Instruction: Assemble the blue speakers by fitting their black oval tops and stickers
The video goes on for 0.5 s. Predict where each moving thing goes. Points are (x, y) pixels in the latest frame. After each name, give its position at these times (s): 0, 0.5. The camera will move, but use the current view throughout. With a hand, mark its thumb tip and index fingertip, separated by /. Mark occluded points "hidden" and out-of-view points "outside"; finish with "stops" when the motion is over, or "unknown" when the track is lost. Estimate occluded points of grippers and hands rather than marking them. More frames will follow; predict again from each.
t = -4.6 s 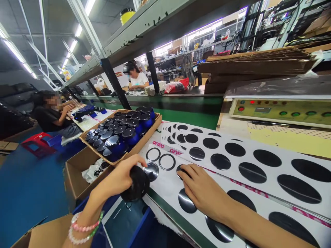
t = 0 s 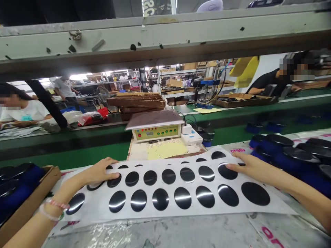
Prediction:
white sheet of black oval stickers with two empty rings: (167, 189) (162, 194)
left hand: (120, 173)/(119, 162) (113, 180)/(113, 169)
right hand: (225, 163)/(226, 159) (222, 171)/(220, 162)

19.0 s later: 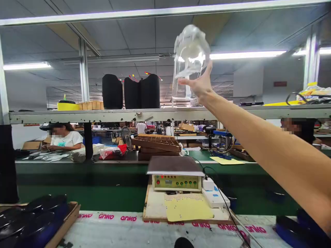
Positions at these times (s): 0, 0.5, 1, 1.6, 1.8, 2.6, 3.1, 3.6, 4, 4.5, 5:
clear plastic water bottle: (190, 63) (182, 89) (187, 110) stops
black USB cable: (230, 214) (230, 214) (230, 214) (233, 220) (220, 229) (228, 244) (226, 240) (229, 242) (232, 241) (247, 247) (221, 231)
blue speaker with black top: (184, 244) (184, 244) (184, 244) (189, 245) outside outside outside outside outside (173, 236) (173, 231)
blue speaker with black top: (231, 202) (231, 202) (231, 202) (231, 202) (231, 202) (231, 202) (231, 202) (231, 202) (231, 202) (232, 197) outside
right hand: (184, 79)/(211, 61) (175, 96)/(191, 85) outside (223, 244)/(217, 246) outside outside outside outside outside (227, 194)/(229, 192) outside

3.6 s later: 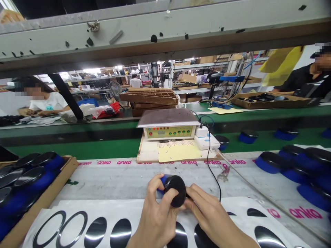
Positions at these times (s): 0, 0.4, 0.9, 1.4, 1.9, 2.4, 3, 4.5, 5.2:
black USB cable: (215, 178) (217, 177) (225, 172) (209, 172) (212, 174) (213, 175) (217, 174) (234, 169) (223, 172)
blue speaker with black top: (173, 191) (175, 190) (160, 176) (159, 173) stops
blue speaker with black top: (222, 143) (222, 143) (224, 140) (181, 207) (174, 196) (173, 196) (180, 194) (178, 174) (179, 170)
blue speaker with black top: (248, 136) (248, 136) (248, 136) (248, 136) (248, 136) (248, 136) (248, 136) (233, 133) (178, 194)
left hand: (173, 198)/(177, 193) (178, 197)/(166, 171) (162, 179)/(156, 163) (171, 181)/(190, 190) (170, 181)/(174, 178) (185, 199)/(169, 179) (188, 205)/(173, 178) (178, 180)/(178, 164) (165, 174)/(175, 173)
right hand: (187, 197)/(181, 199) (191, 197)/(189, 207) (220, 138)/(223, 136) (191, 207)/(196, 200) (192, 201)/(200, 219) (195, 200)/(204, 218) (194, 199)/(191, 207) (230, 132)/(236, 130) (196, 201)/(207, 219)

